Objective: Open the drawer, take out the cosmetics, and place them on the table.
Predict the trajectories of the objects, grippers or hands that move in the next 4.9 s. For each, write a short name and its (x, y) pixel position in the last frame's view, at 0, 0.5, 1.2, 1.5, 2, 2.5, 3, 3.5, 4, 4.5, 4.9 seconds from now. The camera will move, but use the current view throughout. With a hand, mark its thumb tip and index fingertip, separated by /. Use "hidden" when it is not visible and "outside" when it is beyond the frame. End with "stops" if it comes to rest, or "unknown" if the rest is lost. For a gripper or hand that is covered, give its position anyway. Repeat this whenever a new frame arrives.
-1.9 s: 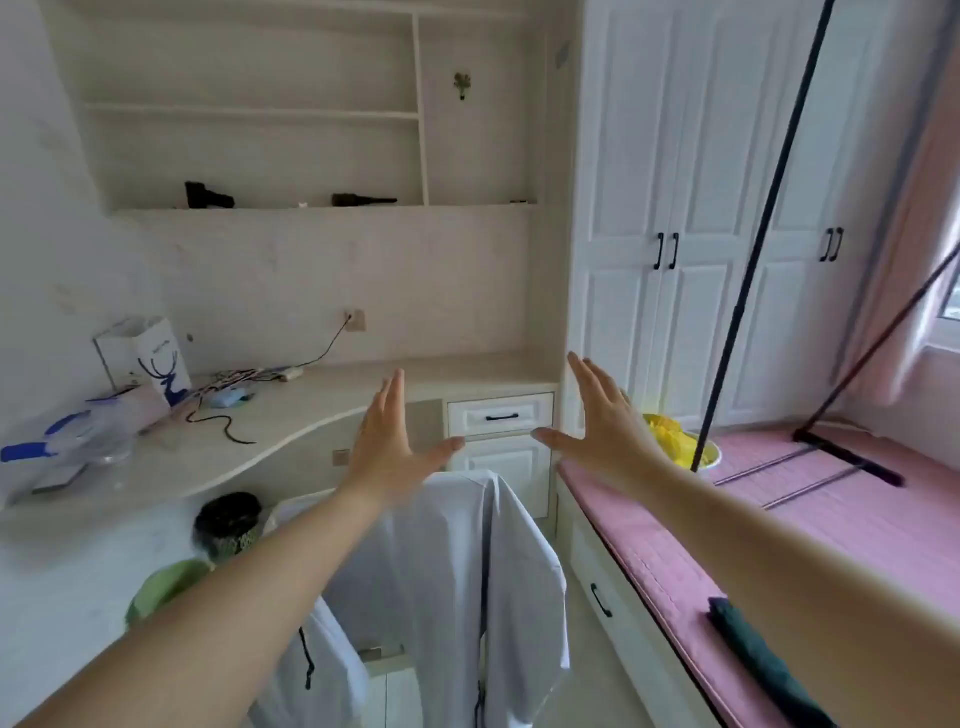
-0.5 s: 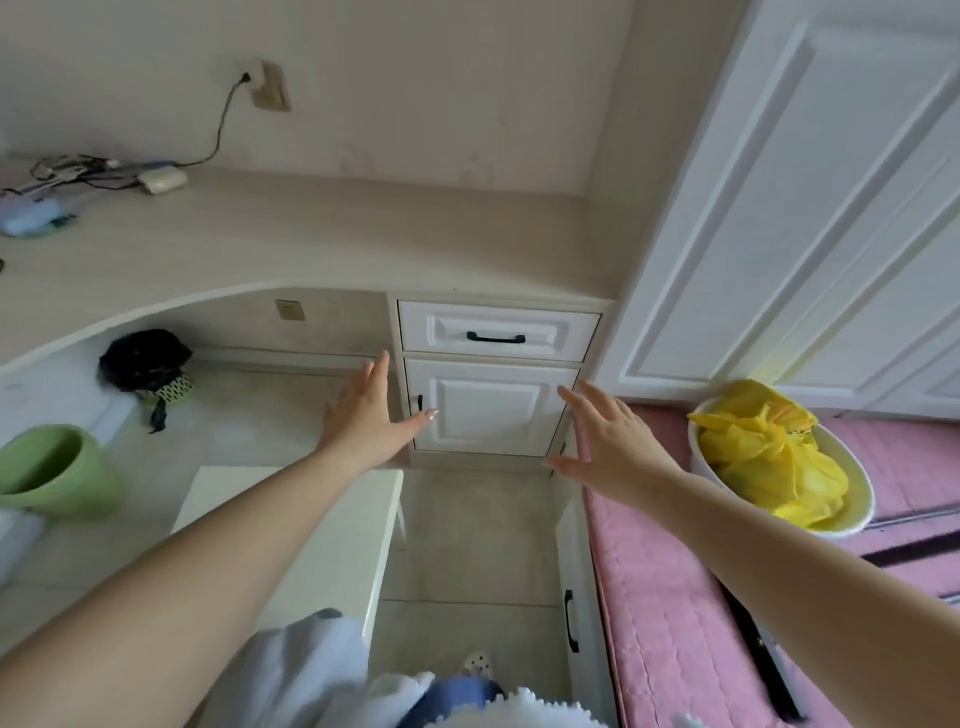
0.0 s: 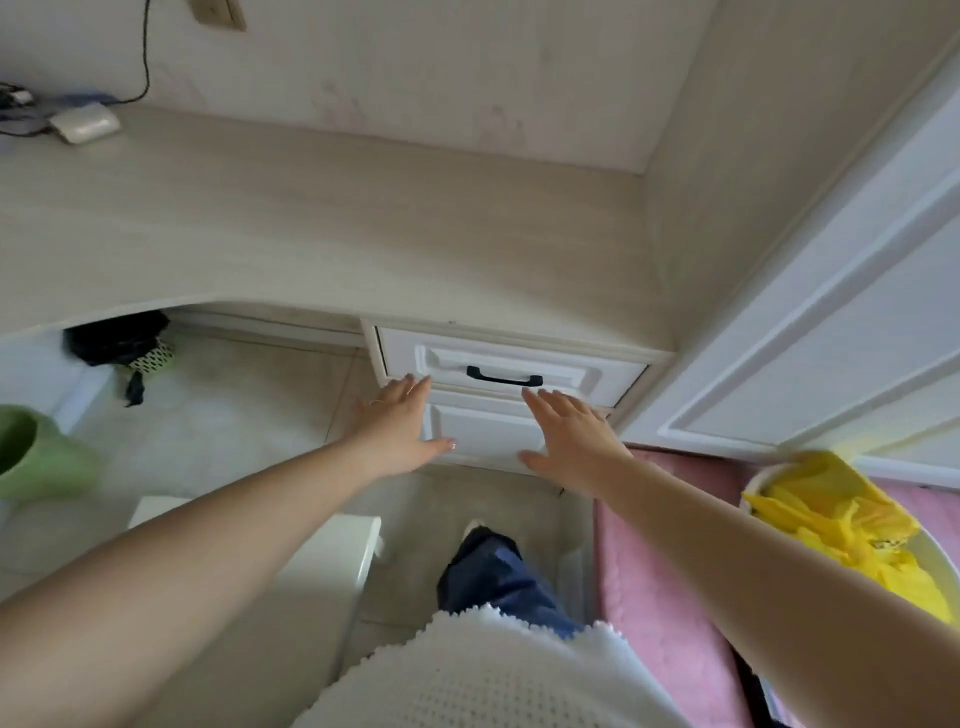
white drawer with black handle: (507, 369) (507, 369) (498, 380) (505, 374) (495, 396) (486, 427) (464, 431) (461, 424) (458, 440) (454, 452) (481, 451)
left hand: (456, 435)/(427, 365) (469, 389)/(469, 368) (460, 415)/(487, 388) (463, 412)/(491, 388) (464, 436)/(498, 417) (452, 498)/(486, 479) (409, 516)/(452, 510) (394, 468)/(406, 459) (377, 504)/(401, 485) (374, 536)/(407, 517) (423, 459)/(459, 448)
right hand: (517, 449)/(525, 379) (515, 400)/(514, 362) (508, 406)/(506, 384) (510, 404)/(507, 384) (507, 456)/(505, 424) (500, 519)/(500, 482) (474, 502)/(490, 480) (445, 476)/(462, 442) (444, 519)/(460, 485) (433, 540)/(454, 507) (493, 484)/(501, 456)

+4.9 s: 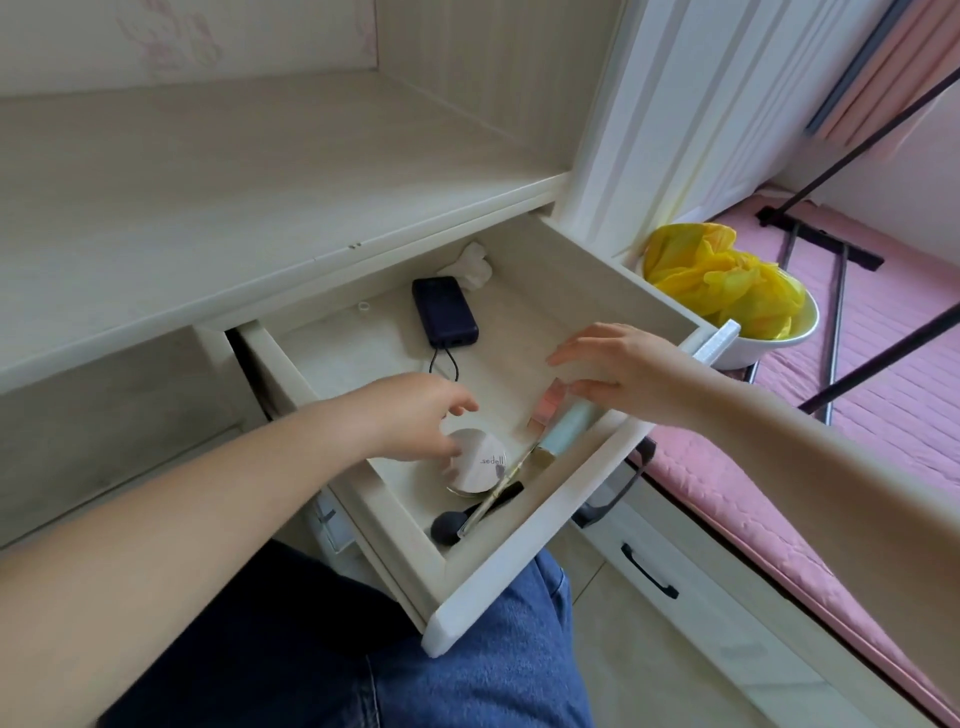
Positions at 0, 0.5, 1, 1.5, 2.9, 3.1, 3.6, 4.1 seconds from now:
round white powder compact: (474, 459) (488, 463) (468, 403) (165, 190) outside outside outside outside
pink lip gloss tube: (549, 402) (550, 402) (538, 372) (352, 191) outside stops
left hand: (461, 444)/(481, 401) (457, 475)/(486, 448) (453, 436)/(476, 389) (215, 279)/(241, 153) outside outside outside (39, 149)/(12, 82)
right hand: (569, 386)/(544, 356) (566, 384)/(541, 378) (543, 373)/(546, 364) (363, 212)/(367, 207) outside outside outside (176, 110)/(150, 70)

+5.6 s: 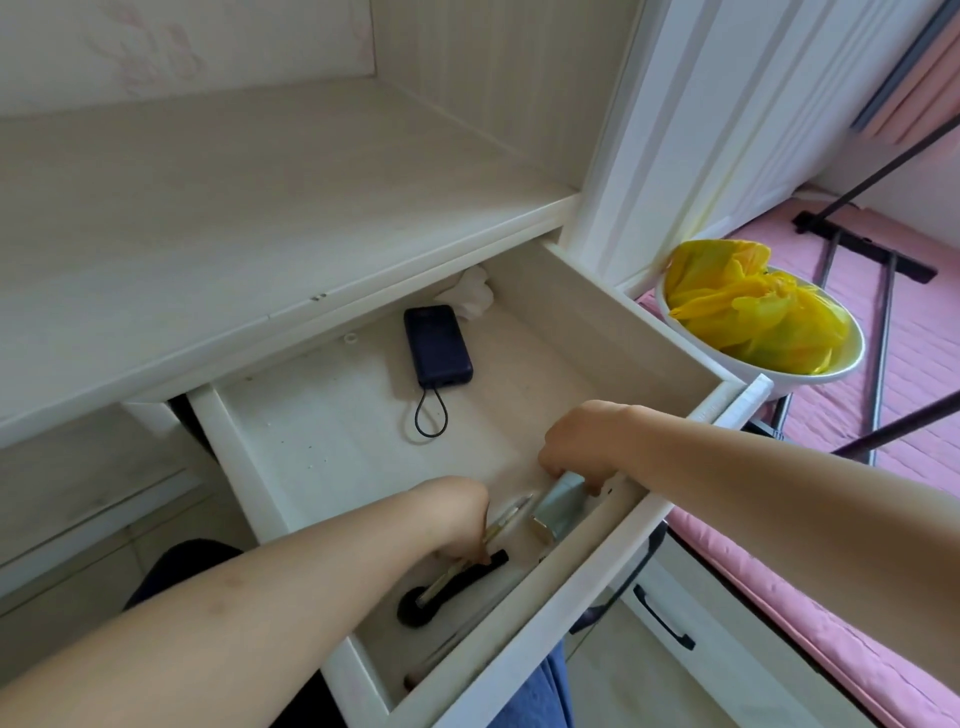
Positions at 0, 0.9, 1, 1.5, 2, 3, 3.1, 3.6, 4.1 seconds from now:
light blue cosmetic bottle: (561, 506) (87, 195) outside outside outside outside outside outside outside
thin yellow cosmetic pencil: (477, 549) (25, 250) outside outside outside outside outside outside outside
left hand: (488, 557)/(458, 555) (27, 267)/(17, 261) outside outside outside outside outside outside (344, 304)/(349, 288)
right hand: (587, 477)/(573, 470) (224, 260)/(183, 214) (105, 226)/(56, 173) outside outside outside outside outside (358, 320)/(349, 284)

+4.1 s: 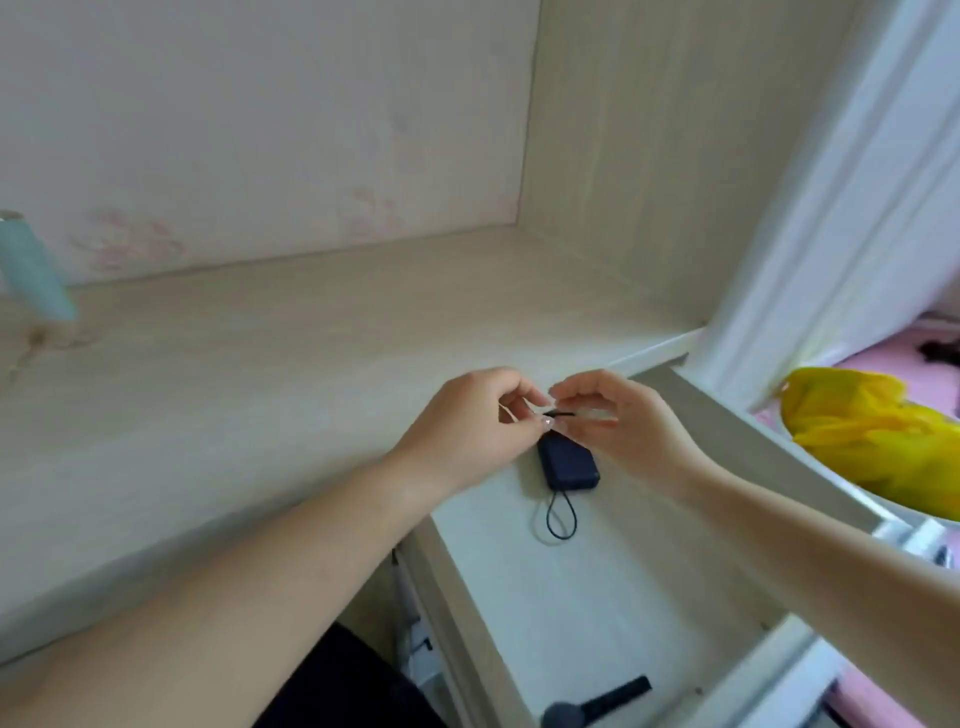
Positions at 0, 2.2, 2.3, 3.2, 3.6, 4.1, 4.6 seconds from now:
black powder brush: (595, 704) (557, 569) (552, 557) (292, 242) (140, 293) (148, 324) (162, 323)
slim pale eyeshadow brush: hidden hidden hidden (392, 252) (219, 280) (212, 308) (196, 316)
left hand: (550, 421)/(554, 408) (561, 563)/(555, 570) (562, 550)/(552, 547) (329, 271)/(332, 268) (158, 293)/(168, 321) (160, 324)/(152, 344) (169, 315)/(153, 332)

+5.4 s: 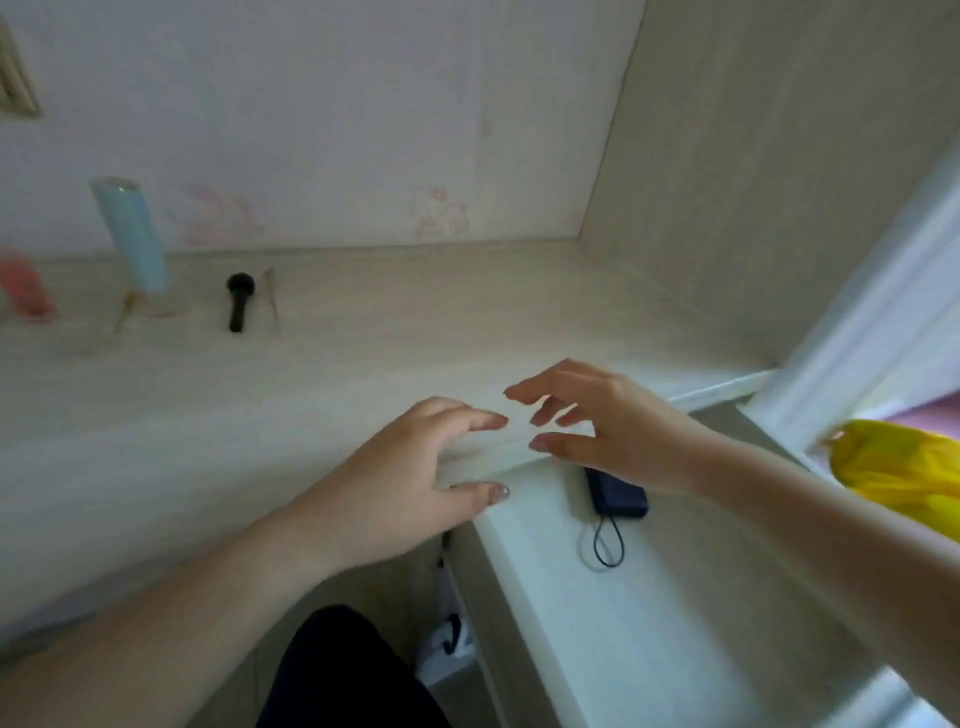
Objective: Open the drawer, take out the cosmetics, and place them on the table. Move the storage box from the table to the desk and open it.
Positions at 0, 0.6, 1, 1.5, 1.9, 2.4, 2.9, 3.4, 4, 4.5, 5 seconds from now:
white drawer with black handle: (660, 600) (722, 659) (702, 646) (688, 627) (677, 609) (644, 557) (617, 506) (595, 479) stops
left hand: (516, 477)/(520, 402) outside outside outside outside/(824, 718) (655, 637)/(658, 519) (590, 518)/(581, 380) (545, 465)/(555, 365) (556, 454)/(557, 369) (528, 287)/(511, 265) (473, 121)/(465, 99)
right hand: (532, 443)/(501, 394) outside outside outside (811, 717)/(771, 675) (708, 578)/(675, 496) (628, 487)/(607, 384) (599, 454)/(589, 384) (592, 450)/(592, 387) (563, 289)/(566, 258) (523, 142)/(513, 116)

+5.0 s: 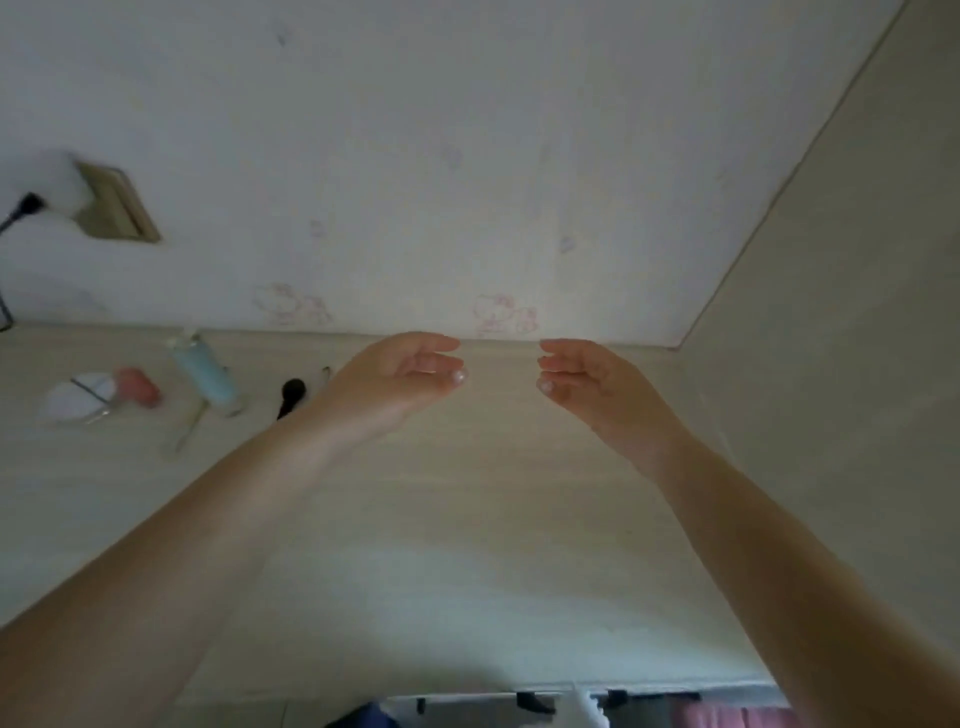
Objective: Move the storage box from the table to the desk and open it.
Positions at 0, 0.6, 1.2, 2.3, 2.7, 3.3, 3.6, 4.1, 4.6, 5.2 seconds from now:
left hand: (467, 379)/(467, 350) outside unknown
right hand: (535, 385)/(537, 347) outside/(404, 692) unknown

